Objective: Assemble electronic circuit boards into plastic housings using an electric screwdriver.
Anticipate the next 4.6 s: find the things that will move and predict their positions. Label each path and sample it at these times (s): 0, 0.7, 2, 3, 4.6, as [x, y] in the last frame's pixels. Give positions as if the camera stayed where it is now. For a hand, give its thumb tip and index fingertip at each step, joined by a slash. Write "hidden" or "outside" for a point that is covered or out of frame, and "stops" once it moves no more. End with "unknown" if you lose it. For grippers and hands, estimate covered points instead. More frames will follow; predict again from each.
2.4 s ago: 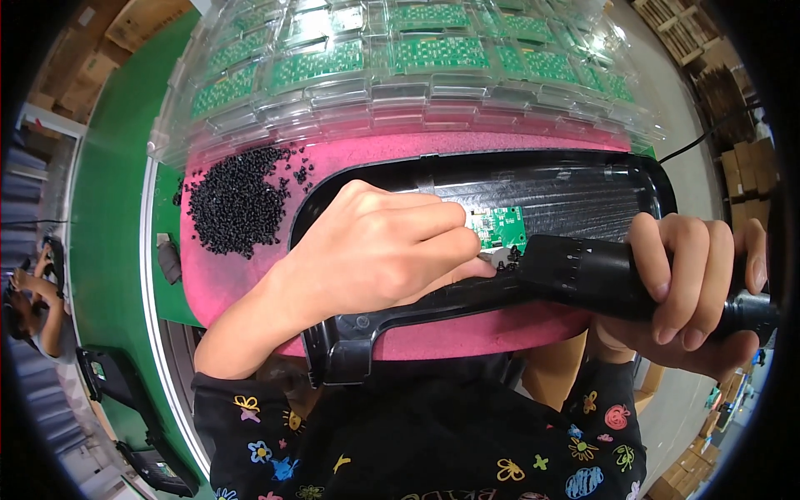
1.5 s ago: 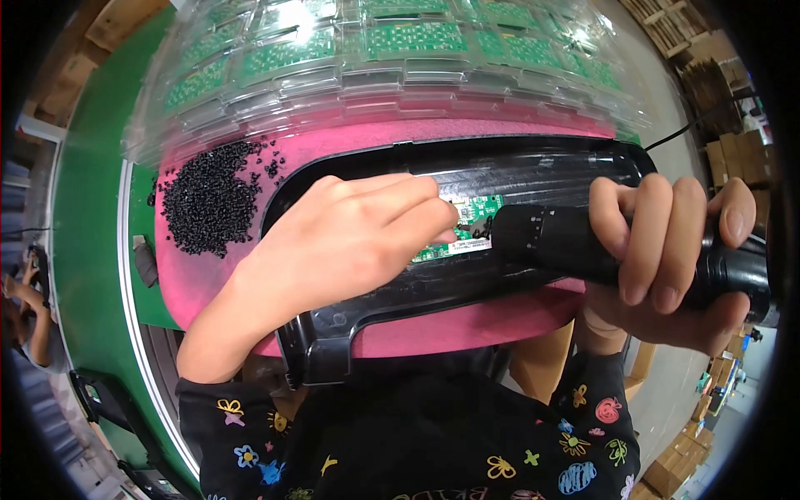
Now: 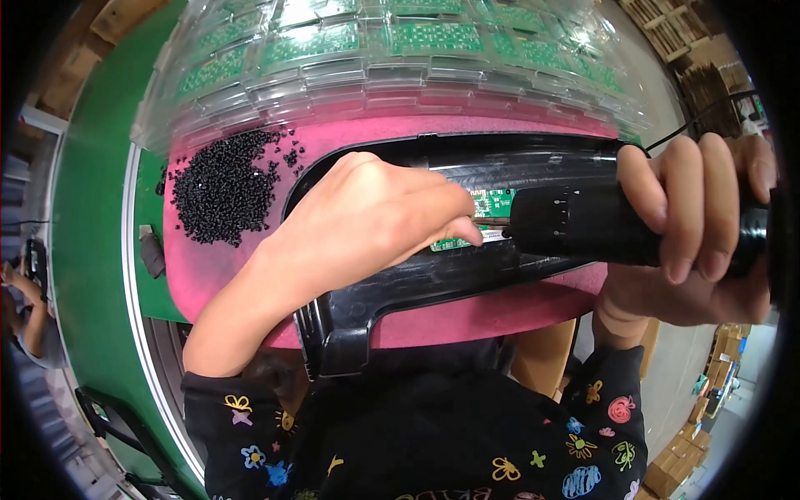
black electric screwdriver: [631, 225] [596, 131] [607, 199] [660, 197] [634, 230]
left hand: [455, 236]/[448, 210] [389, 190]/[399, 173] [446, 213]/[462, 176] [434, 193]/[419, 194] [447, 244]/[458, 153]
right hand: [765, 276]/[752, 181] [585, 142]/[524, 77] [752, 251]/[728, 157] [683, 197]/[648, 144] [739, 312]/[712, 183]

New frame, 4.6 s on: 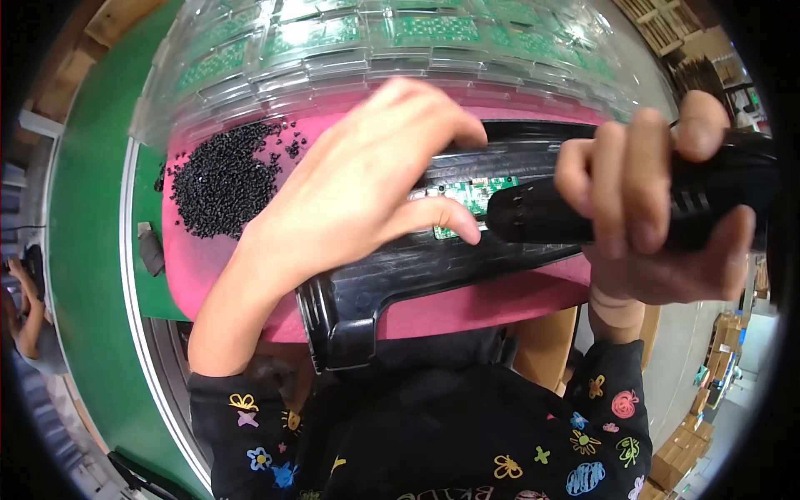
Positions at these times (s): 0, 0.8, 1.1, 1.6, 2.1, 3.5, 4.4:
black electric screwdriver: [638, 200] [610, 173] [569, 98] [559, 107] stops
black plastic housing with circuit board: [469, 225] [453, 218] [469, 219] [484, 198] [485, 211] [84, 395] [84, 395]
left hand: [453, 227]/[460, 134] [384, 119]/[393, 99] [397, 144]/[399, 121] [400, 132]/[399, 105] [388, 158]/[377, 147] [150, 348]/[107, 325] [59, 237]/[52, 196]
right hand: [751, 252]/[706, 130] [539, 231]/[500, 142] [620, 69]/[588, 63] [748, 315]/[766, 278] [693, 370]/[702, 364] unknown

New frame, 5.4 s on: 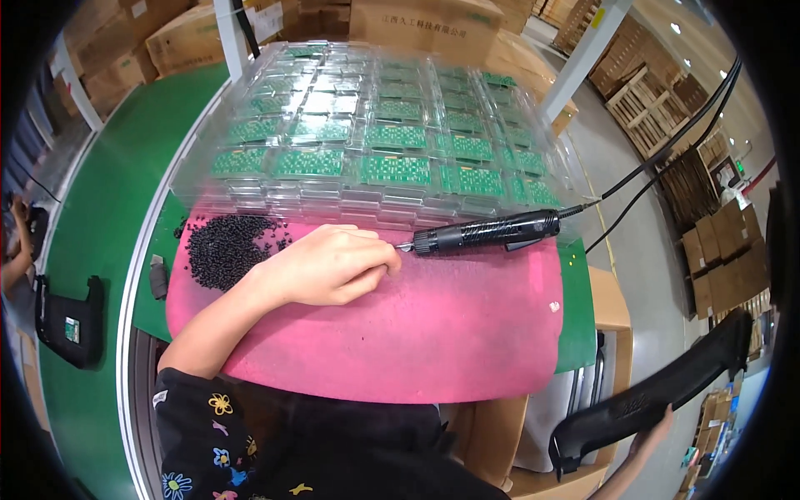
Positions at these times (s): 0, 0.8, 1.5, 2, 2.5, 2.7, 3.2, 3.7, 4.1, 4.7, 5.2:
black electric screwdriver: [485, 234] [485, 234] [485, 234] [485, 234] [485, 234] [485, 234] [485, 234] [485, 234] [485, 234] [506, 205] [524, 273]
black plastic housing: [650, 397] [417, 324] [414, 331] [408, 323] stops
green circuit board: [499, 80] [499, 80] [503, 80] [364, 136] [394, 286] [419, 276] [402, 315] stops
few small black screws: hidden hidden hidden hidden hidden hidden hidden hidden hidden [392, 231] [385, 281]
left hand: [376, 276]/[385, 271] [339, 269]/[344, 252] [346, 274]/[355, 259] [348, 225]/[332, 155] [364, 297]/[402, 244] [372, 306]/[388, 240] [359, 335]/[374, 289] [362, 334]/[376, 285] [284, 246]/[283, 231] [296, 235]/[301, 223] [358, 274]/[362, 267]
right hand: [666, 405]/[660, 397] [497, 130]/[497, 116] [525, 98]/[520, 78] [441, 234]/[400, 141] [451, 302]/[446, 248] [457, 309]/[476, 255] [447, 339]/[446, 291] [454, 337]/[452, 286] [551, 234]/[563, 203] [544, 174]/[506, 141] [582, 245]/[559, 199]

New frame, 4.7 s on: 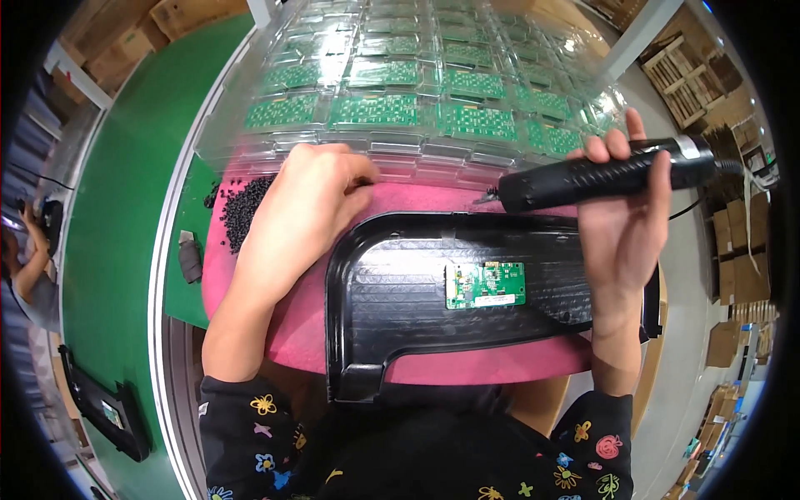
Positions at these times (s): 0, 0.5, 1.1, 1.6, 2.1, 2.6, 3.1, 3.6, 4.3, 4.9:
black electric screwdriver: [602, 175] [623, 253] [617, 267] [633, 276] [636, 240] [633, 230] [618, 306] [604, 238] [580, 198] [597, 284]
few small black screws: [489, 195] [493, 260] [487, 250] [532, 254] [519, 265] [507, 275] [494, 285] [459, 259] hidden hidden
left hand: [363, 198]/[368, 184] [459, 250]/[464, 242] [465, 269]/[471, 244] [458, 238]/[460, 227] [454, 303]/[460, 289] [462, 298]/[462, 286] [467, 294]/[477, 277] [442, 249]/[444, 236] [417, 242]/[428, 233] [458, 260]/[465, 261]
right hand: [661, 156]/[618, 109] [704, 246]/[685, 191] [695, 274]/[684, 227] [702, 288]/[680, 226] [653, 227]/[625, 197] [629, 223]/[607, 198] [708, 355]/[701, 276] [632, 240]/[593, 191] [525, 226]/[516, 188] [699, 325]/[681, 253]

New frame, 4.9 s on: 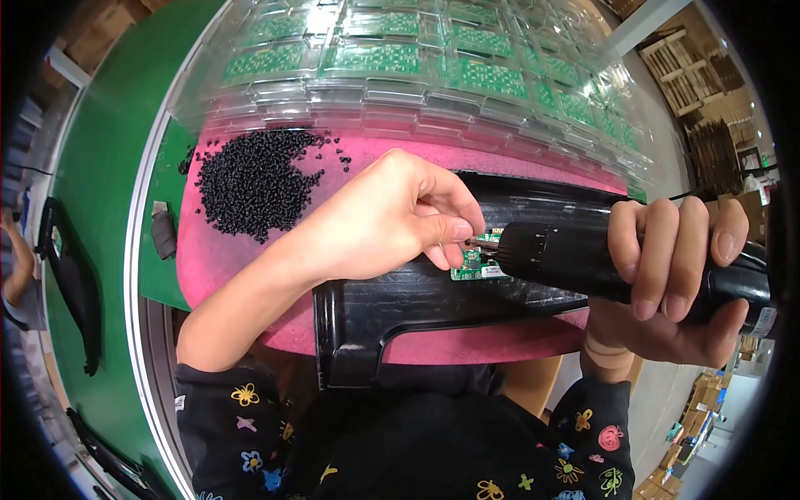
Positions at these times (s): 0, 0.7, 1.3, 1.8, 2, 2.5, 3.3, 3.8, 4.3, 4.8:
black electric screwdriver: [625, 266] [623, 293] [613, 278] [610, 285] [613, 267] [605, 268] [637, 284] [639, 268] [593, 184] [538, 147]
black plastic housing: [481, 260] [481, 260] [481, 260] [481, 260] [481, 260] [481, 260] [481, 260] [481, 260] [483, 269] [529, 238]
green circuit board: [485, 256] [485, 256] [485, 256] [485, 256] [485, 256] [485, 256] [485, 256] [485, 256] [490, 262] [425, 274]
left hand: [468, 230]/[474, 231] [467, 230]/[471, 234] [449, 214]/[452, 204] [457, 217]/[448, 212] [452, 242]/[450, 226] [447, 261]/[442, 241] [462, 257]/[443, 161] [433, 160]/[436, 134] [418, 203]/[417, 173] [236, 225]/[246, 188]
right hand: [737, 324]/[725, 246] [704, 376]/[711, 275] [670, 310]/[640, 224] [551, 393]/[558, 280] [597, 344]/[574, 251] [632, 348]/[613, 245] [702, 320]/[693, 252] [674, 266]/[650, 224] [673, 168]/[664, 171] [719, 323]/[727, 328]

